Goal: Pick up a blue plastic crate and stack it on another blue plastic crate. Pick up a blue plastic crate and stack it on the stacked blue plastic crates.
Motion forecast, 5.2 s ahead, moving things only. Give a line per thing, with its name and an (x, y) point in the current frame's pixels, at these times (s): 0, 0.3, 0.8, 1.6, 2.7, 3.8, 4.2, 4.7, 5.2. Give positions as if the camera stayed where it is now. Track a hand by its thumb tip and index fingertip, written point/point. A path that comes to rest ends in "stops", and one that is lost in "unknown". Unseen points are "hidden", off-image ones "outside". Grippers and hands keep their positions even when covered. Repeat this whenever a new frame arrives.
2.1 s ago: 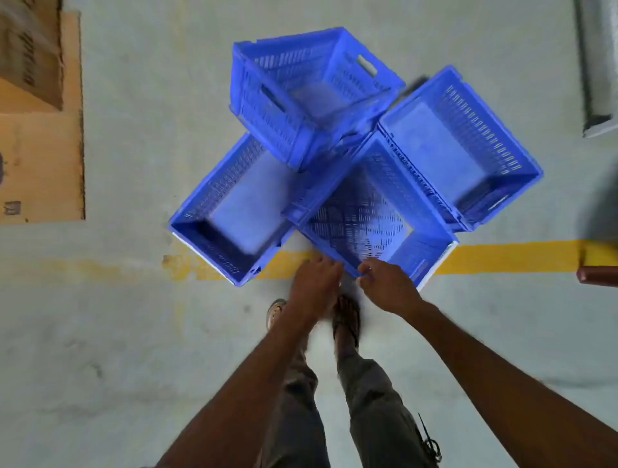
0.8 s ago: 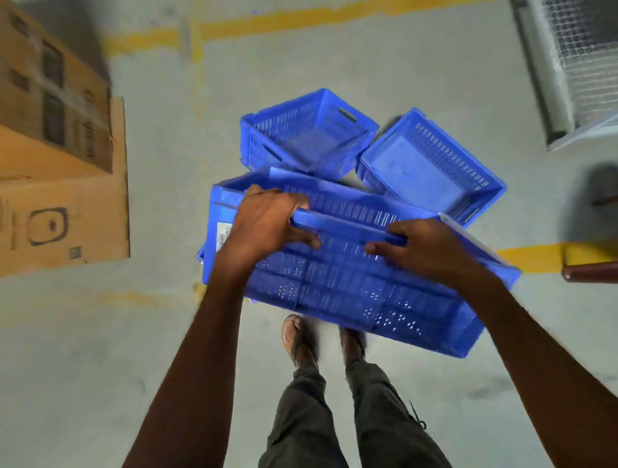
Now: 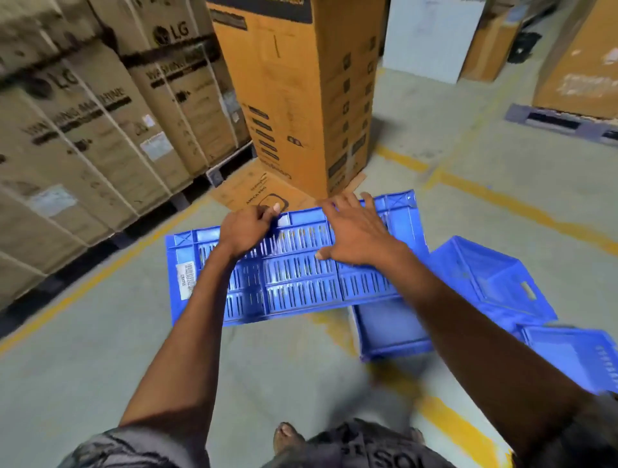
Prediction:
blue plastic crate with perforated base: (297, 261) (197, 249) (117, 194) (125, 246) (151, 251) (152, 249) (152, 248) (152, 249) (149, 253)
left hand: (269, 202)/(260, 226) (167, 213)/(155, 220) (101, 227)/(98, 213) (87, 251)/(85, 244) (150, 267)/(144, 270) (151, 263)/(142, 266) (147, 255)/(143, 267) (139, 259)/(136, 258) (116, 235)/(121, 239)
right hand: (309, 256)/(309, 204) (207, 244)/(193, 195) (143, 208)/(140, 195) (109, 228)/(102, 224) (170, 251)/(168, 250) (166, 252)/(163, 249) (157, 248)/(166, 249) (153, 240)/(160, 244) (140, 216)/(138, 228)

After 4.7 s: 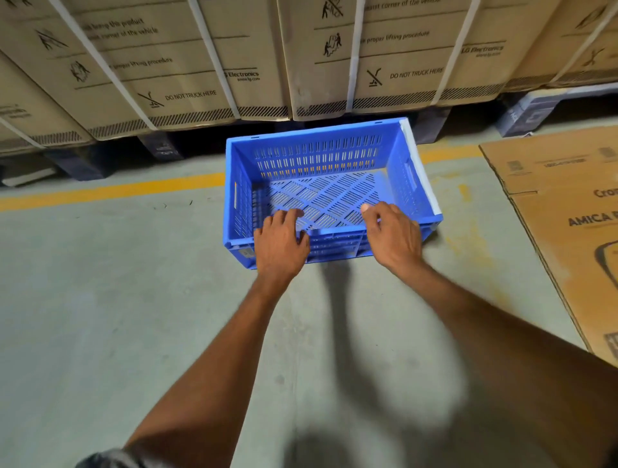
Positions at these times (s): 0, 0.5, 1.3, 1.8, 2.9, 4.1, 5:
blue plastic crate with perforated base: (328, 191) (316, 190) stops
left hand: (306, 231)/(302, 220) (436, 350)/(444, 427) unknown
right hand: (368, 207)/(369, 224) outside unknown

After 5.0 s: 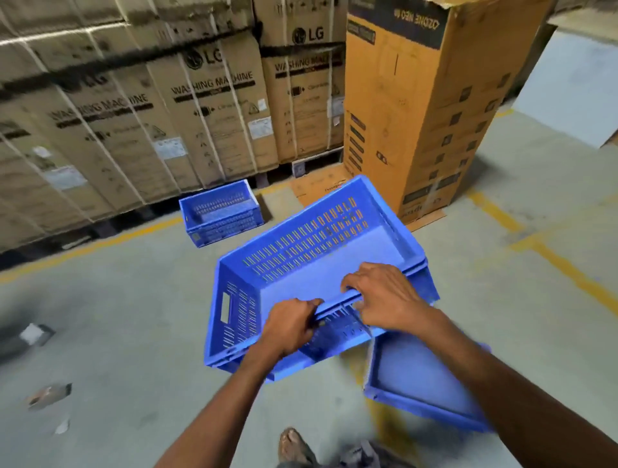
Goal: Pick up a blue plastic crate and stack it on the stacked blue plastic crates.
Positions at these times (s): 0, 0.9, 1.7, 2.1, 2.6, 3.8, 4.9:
blue plastic crate with solid base: (319, 278) (248, 211) (221, 159) (206, 167) (208, 173) (214, 184) (209, 180)
left hand: (320, 321)/(315, 313) (223, 210)/(219, 214) (165, 192)/(154, 192) (148, 177)/(140, 173) (165, 187)/(159, 181) (197, 207)/(197, 207) (230, 165)/(231, 168)
right hand: (361, 308)/(348, 294) (265, 162)/(262, 149) (244, 111)/(239, 108) (240, 132)/(236, 132) (242, 157)/(238, 157) (231, 196)/(229, 194) (248, 169)/(249, 168)

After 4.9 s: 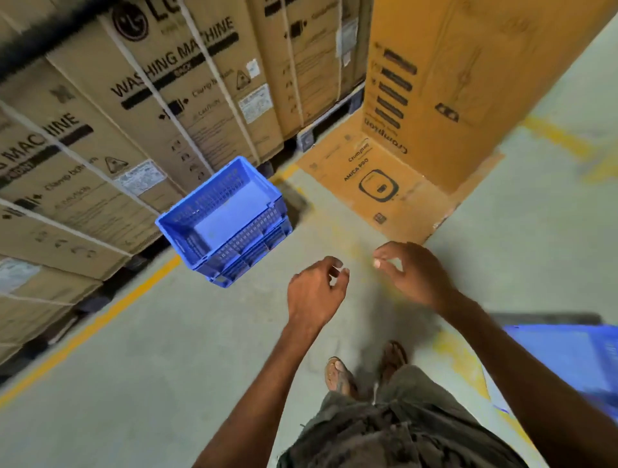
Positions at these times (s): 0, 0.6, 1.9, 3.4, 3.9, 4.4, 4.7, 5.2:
blue plastic crate with notched end: (560, 365) (560, 365) (557, 362) (393, 295) (284, 223) (209, 192) stops
left hand: (351, 269)/(346, 266) outside (573, 435)/(569, 421) (459, 316)/(431, 311) (295, 247)/(282, 248) (214, 214)/(211, 208) (209, 213)/(204, 213) (213, 223)/(209, 225)
right hand: (383, 265)/(383, 261) outside (603, 442)/(591, 423) (498, 306)/(469, 266) (332, 211)/(323, 205) (253, 184)/(240, 185) (245, 186)/(236, 187) (249, 194)/(239, 197)

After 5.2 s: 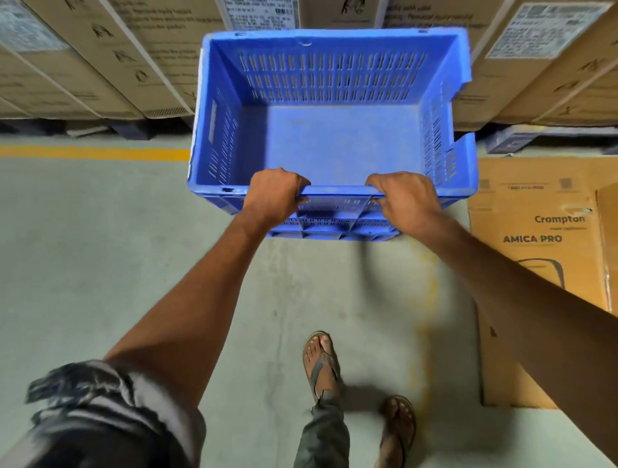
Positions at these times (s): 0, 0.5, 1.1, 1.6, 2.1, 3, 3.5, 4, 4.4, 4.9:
blue plastic crate with notched end: (333, 125) (331, 125) (316, 119) (315, 123) (316, 122) (336, 120) (336, 113) (343, 117) (342, 113) (327, 122)
left hand: (300, 194)/(292, 194) (299, 199)/(299, 192) (307, 197)/(322, 184) (352, 198)/(358, 181) (356, 194)/(357, 181) (257, 196)/(252, 186) (254, 201)/(251, 185) (248, 203)/(238, 188) (232, 228)/(236, 191) outside
right hand: (392, 198)/(373, 186) (383, 205)/(372, 189) (448, 208)/(431, 190) (433, 228)/(438, 203) (460, 207)/(442, 184) (379, 194)/(376, 187) (375, 196)/(376, 186) (370, 200)/(380, 188) (357, 240)/(367, 195) outside

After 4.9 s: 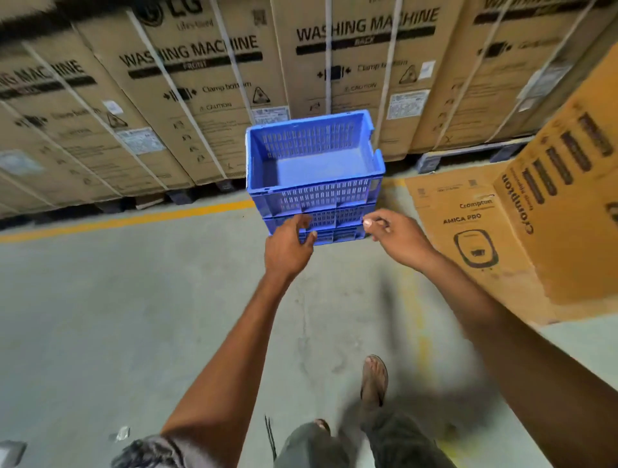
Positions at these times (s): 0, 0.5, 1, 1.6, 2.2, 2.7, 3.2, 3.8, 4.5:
left hand: (315, 233)/(310, 222) (444, 431)/(440, 383) outside unknown
right hand: (366, 222)/(365, 224) outside/(521, 434) outside unknown

